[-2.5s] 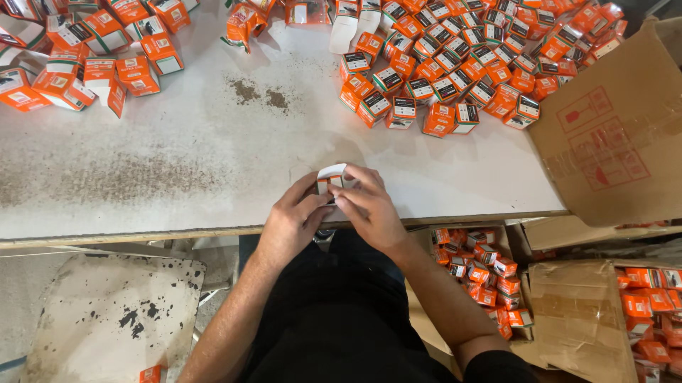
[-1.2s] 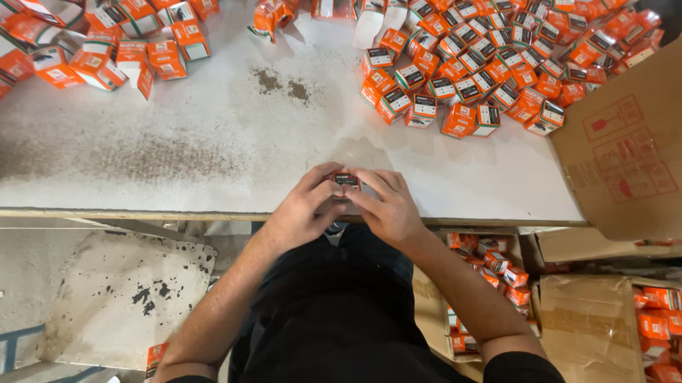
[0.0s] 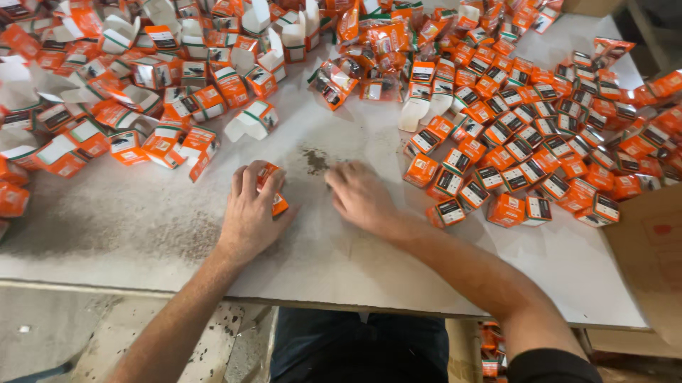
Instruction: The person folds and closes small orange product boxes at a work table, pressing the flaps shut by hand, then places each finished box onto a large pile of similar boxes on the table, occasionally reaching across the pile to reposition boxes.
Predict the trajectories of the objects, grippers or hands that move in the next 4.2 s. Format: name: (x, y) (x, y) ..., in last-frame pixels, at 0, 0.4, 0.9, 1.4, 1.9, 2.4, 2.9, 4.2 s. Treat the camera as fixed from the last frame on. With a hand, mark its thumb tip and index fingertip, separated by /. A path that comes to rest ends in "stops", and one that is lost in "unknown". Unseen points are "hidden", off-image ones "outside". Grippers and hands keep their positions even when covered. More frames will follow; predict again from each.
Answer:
small orange product box: (272, 189) (414, 181) (420, 173) stops
small orange product box: hidden hidden hidden (245, 69) (385, 251) (397, 287) (386, 283) (385, 289)
orange and clear plastic packet: (332, 176) hidden hidden hidden (418, 258) (421, 294) (402, 275) (384, 293)
left hand: (293, 210)/(281, 173) (435, 202)/(435, 141) (287, 65)/(283, 44) (262, 98)/(247, 61) (372, 285)/(387, 255) (371, 315)/(387, 298) (385, 314)/(375, 294) (387, 310)/(383, 279)
right hand: (335, 196)/(332, 177) (390, 288)/(391, 274) (421, 285)/(410, 269) (421, 281)/(414, 269) (399, 253)/(404, 235) (405, 286)/(407, 274) (399, 270)/(402, 263) (398, 296)/(388, 278)

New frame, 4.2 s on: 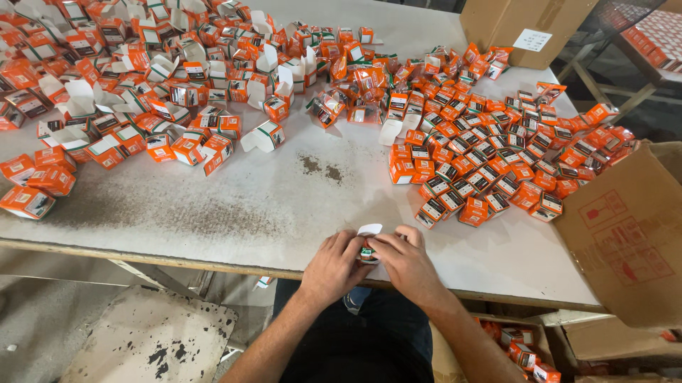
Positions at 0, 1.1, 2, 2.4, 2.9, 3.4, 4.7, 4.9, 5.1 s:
small orange product box: (368, 248) (367, 246) (367, 251) (363, 250) (363, 246) (369, 246) (415, 200) stops
small orange product box: (266, 136) (266, 136) (266, 136) (266, 136) (266, 136) (266, 136) (266, 136) (256, 159) (285, 157)
orange and clear plastic packet: (325, 109) (325, 109) (325, 109) (325, 109) (325, 109) (325, 109) (337, 184) (340, 207) (343, 220)
open orange carton with green stripe: (216, 153) (216, 153) (216, 153) (216, 153) (216, 153) (216, 153) (216, 153) (202, 167) (201, 185)
left hand: (369, 268)/(365, 237) (366, 267)/(367, 250) (364, 263)/(352, 243) (363, 265)/(362, 250) (363, 265)/(363, 253) (364, 263)/(365, 247) (288, 150)/(308, 138) (268, 146)/(275, 142) (287, 148)/(288, 138)
right hand: (379, 256)/(370, 239) (376, 263)/(372, 250) (369, 258)/(366, 241) (366, 259)/(364, 245) (378, 266)/(366, 247) (374, 263)/(372, 245) (328, 195)/(339, 170) (330, 208)/(344, 185) (336, 217)/(344, 199)

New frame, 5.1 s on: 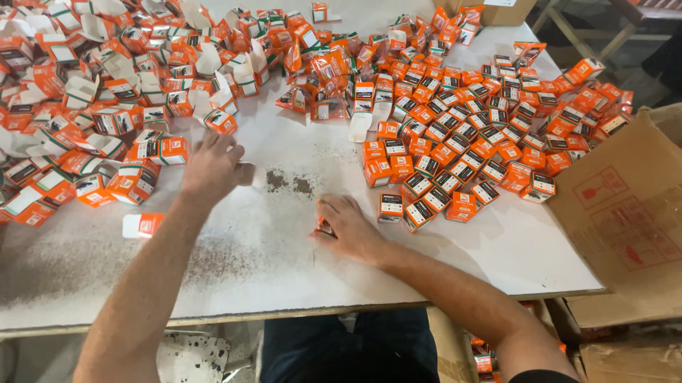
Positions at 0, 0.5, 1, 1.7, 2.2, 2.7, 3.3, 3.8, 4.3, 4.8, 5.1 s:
small orange product box: (243, 174) (289, 187) (293, 213) (323, 227) (348, 273) (343, 270) (346, 271) (344, 271) (344, 266) (347, 266) (352, 273)
orange and clear plastic packet: (324, 227) hidden hidden (370, 256) (372, 274) (375, 275) (392, 300) (365, 290) (338, 280) (350, 278) hidden
open orange carton with green stripe: (146, 224) hidden hidden (89, 336) (89, 336) (89, 336) (89, 336) (89, 336) hidden hidden hidden
left hand: (242, 164)/(241, 153) (282, 185)/(287, 178) (291, 211)/(293, 204) (319, 226)/(318, 217) (335, 276)/(330, 263) (325, 270)/(318, 268) (357, 299)/(346, 247) (355, 295)/(346, 257) (349, 295)/(339, 256) (346, 289)/(346, 274) (349, 298)/(346, 283)
right hand: (311, 238)/(317, 215) (348, 260)/(330, 249) (348, 236)/(335, 223) (355, 256)/(354, 237) (362, 264)/(369, 247) (366, 267)/(372, 252) (381, 300)/(404, 261) (357, 295)/(337, 281) (347, 294)/(348, 268) (361, 286)/(355, 258) (360, 280)/(360, 256)

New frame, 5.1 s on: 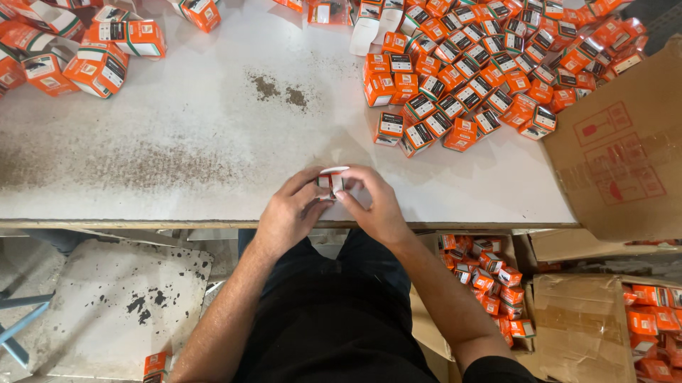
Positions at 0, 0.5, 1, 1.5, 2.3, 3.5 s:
small orange product box: (332, 184) (334, 190) (333, 190) (332, 190) (421, 134) (421, 134)
orange and clear plastic packet: (329, 13) (329, 13) (329, 13) (329, 13) (329, 13) (246, 120)
bunch of orange plastic packets: hidden hidden hidden hidden outside (262, 70)
left hand: (328, 207)/(327, 192) (327, 208)/(315, 182) (326, 210)/(326, 196) (321, 216)/(330, 196) outside (300, 38)/(297, 9)
right hand: (339, 193)/(341, 170) (337, 205)/(333, 185) (339, 205)/(335, 192) (340, 208)/(332, 195) (390, 215)/(398, 196) (400, 206)/(402, 196)

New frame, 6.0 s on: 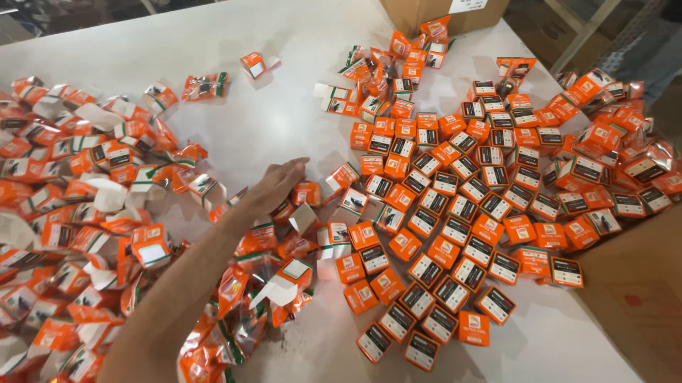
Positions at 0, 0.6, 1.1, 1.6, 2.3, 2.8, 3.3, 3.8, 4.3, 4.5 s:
small orange product box: (288, 285) (288, 285) (288, 285) (288, 285) (288, 285) outside outside outside outside outside
bunch of orange plastic packets: (245, 287) (210, 313) stops
left hand: (300, 168)/(305, 162) outside/(310, 356) outside outside (255, 353)/(239, 327) outside outside outside outside outside
right hand: outside/(368, 380) outside outside outside outside outside outside outside outside outside

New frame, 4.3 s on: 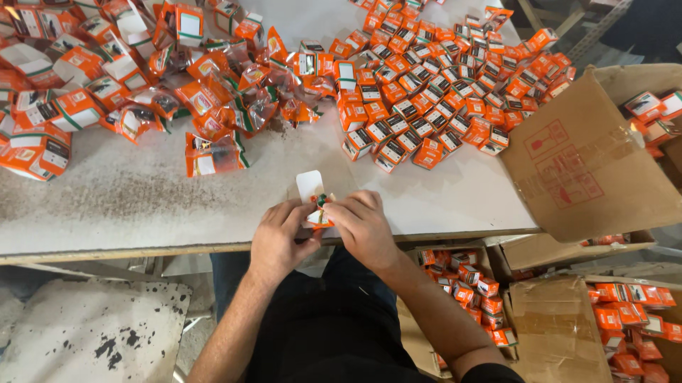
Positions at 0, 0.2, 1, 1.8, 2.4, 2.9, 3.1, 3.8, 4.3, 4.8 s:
small orange product box: (317, 210) (316, 212) (326, 214) (326, 213) (322, 217) (321, 216) (371, 159) stops
orange and clear plastic packet: (321, 204) (319, 207) (330, 220) hidden hidden hidden hidden hidden hidden hidden
orange and clear plastic packet: (215, 154) (215, 154) (215, 154) (215, 154) (215, 154) (215, 154) (215, 154) (308, 223) (327, 211) (325, 237)
small orange product box: hidden hidden hidden hidden hidden hidden hidden hidden (308, 121) (303, 212)
left hand: (317, 236)/(312, 205) (314, 239)/(311, 206) (318, 239)/(319, 217) (318, 237)/(316, 226) (319, 234)/(301, 215) (316, 241)/(319, 228) (262, 195)/(252, 162) (298, 63)/(281, 45) (313, 119)/(317, 109) (310, 224)/(301, 209)
right hand: (331, 217)/(326, 205) (328, 220)/(324, 207) (325, 235)/(328, 205) (326, 227)/(337, 195) (325, 226)/(323, 211) (331, 236)/(324, 220) (373, 173)/(374, 154) (316, 234)/(310, 222) (336, 214)/(329, 207) (307, 254)/(305, 224)

